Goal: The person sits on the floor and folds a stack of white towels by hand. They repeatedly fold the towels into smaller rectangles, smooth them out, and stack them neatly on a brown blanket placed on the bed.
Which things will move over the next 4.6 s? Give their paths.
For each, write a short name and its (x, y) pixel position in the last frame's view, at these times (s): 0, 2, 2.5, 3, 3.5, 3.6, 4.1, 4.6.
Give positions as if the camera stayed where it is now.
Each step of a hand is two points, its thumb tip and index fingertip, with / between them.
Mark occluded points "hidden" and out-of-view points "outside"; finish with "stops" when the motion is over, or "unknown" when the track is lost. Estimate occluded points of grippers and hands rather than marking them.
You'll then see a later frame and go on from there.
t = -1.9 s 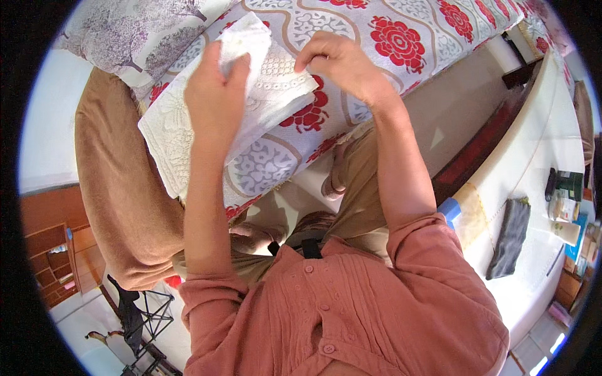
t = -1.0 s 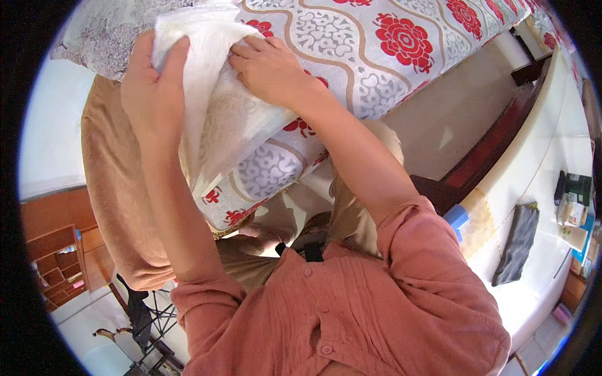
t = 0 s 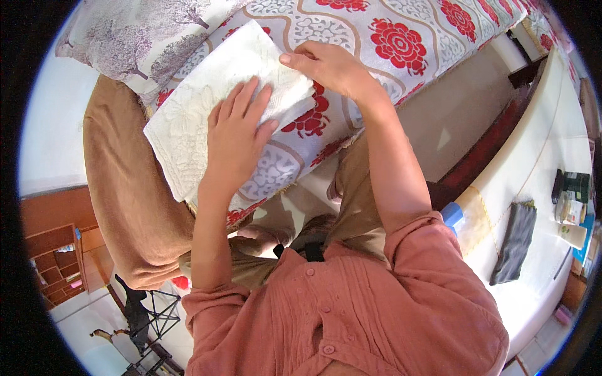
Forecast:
stack of folded white towels: (224, 102) (214, 110) (214, 112) (215, 113) (214, 112) (216, 112) (216, 112) (214, 118)
left hand: (266, 122)/(268, 88) (216, 168)/(203, 141) (215, 162)/(202, 134) (214, 159)/(200, 135) (219, 161)/(203, 137) (215, 161)/(199, 135) (221, 161)/(195, 131) (200, 163)/(198, 131)
right hand: (284, 59)/(301, 62) (287, 106)/(260, 86) (284, 93)/(259, 79) (293, 91)/(261, 77) (289, 92)/(262, 72) (289, 97)/(261, 73) (283, 88)/(251, 74) (291, 86)/(270, 72)

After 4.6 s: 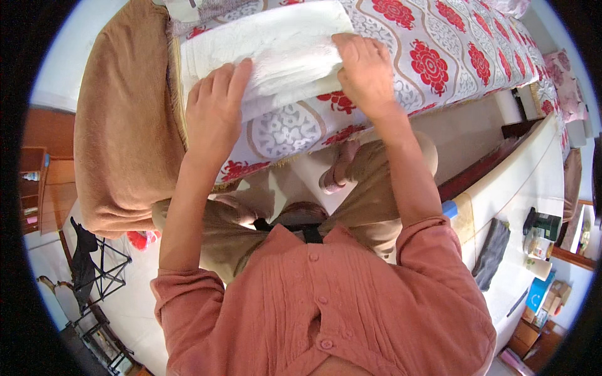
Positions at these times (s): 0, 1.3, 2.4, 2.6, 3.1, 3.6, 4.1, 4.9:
stack of folded white towels: (268, 58) (273, 64) (251, 63) (243, 66) (239, 68) (243, 66) (243, 66) (238, 68)
left hand: (230, 98)/(248, 63) (233, 62)/(221, 38) (214, 139)/(210, 127) (217, 140)/(217, 130) (210, 127)/(219, 124) (209, 128)/(217, 124) (205, 127)/(213, 125) (212, 124)/(213, 122)
right hand: (347, 61)/(336, 42) (302, 41)/(312, 14) (233, 122)/(216, 103) (237, 111)/(220, 100) (230, 110)/(218, 90) (240, 102)/(222, 86) (237, 111)/(215, 88) (237, 85)/(238, 68)

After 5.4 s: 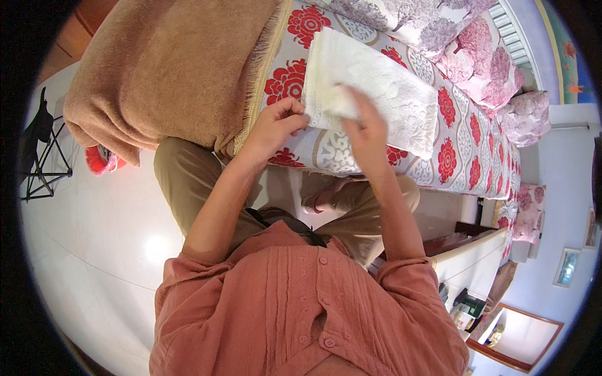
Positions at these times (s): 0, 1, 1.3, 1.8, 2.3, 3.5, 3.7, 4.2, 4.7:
stack of folded white towels: (373, 91) (372, 92) (367, 90) (364, 93) (373, 96) (329, 18) outside outside outside
left hand: (307, 119)/(304, 119) (331, 61)/(321, 62) (355, 76)/(345, 51) (364, 80)/(365, 54) (358, 91)/(367, 64) outside/(268, 0) outside outside outside
right hand: (345, 115)/(349, 91) (335, 125)/(336, 97) (390, 112)/(402, 92) (385, 95)/(402, 78) (389, 105)/(404, 88) (405, 56)/(389, 51) outside outside outside

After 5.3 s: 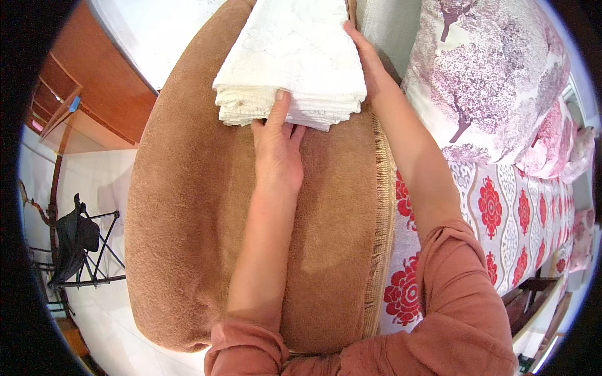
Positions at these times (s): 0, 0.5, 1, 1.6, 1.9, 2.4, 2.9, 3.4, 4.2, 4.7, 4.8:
stack of folded white towels: (293, 56) (297, 51) (323, 45) (291, 67) (291, 58) (317, 68) (303, 34) (294, 42) (312, 47) (294, 51) (299, 48)
left hand: (286, 92)/(272, 96) (240, 91)/(246, 101) (234, 88)/(249, 91) (257, 93)/(242, 88) (214, 70)/(225, 72) (241, 57)/(247, 65) (295, 55)/(277, 61) (223, 64)/(247, 70) (241, 46)/(236, 33) (284, 72)/(268, 57) (285, 73)/(270, 55)
right hand: (342, 20)/(322, 27) (344, 27)/(332, 36) (345, 35)/(332, 41) (362, 21)/(346, 27) (383, 39)/(380, 39) (397, 78)/(389, 74) outside/(331, 1) (341, 30)/(330, 38) outside (305, 62)/(296, 39) (364, 116)/(352, 90)

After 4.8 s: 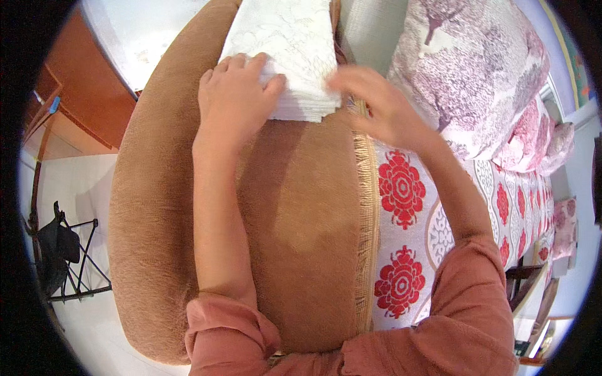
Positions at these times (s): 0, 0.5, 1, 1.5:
stack of folded white towels: (284, 49) (301, 50) stops
left hand: (270, 74)/(255, 56) (312, 66)/(297, 45) (290, 0)/outside (268, 42)/(266, 25)
right hand: (347, 116)/(335, 92) (419, 243)/(428, 217) (412, 250)/(419, 223) (414, 246)/(422, 222)

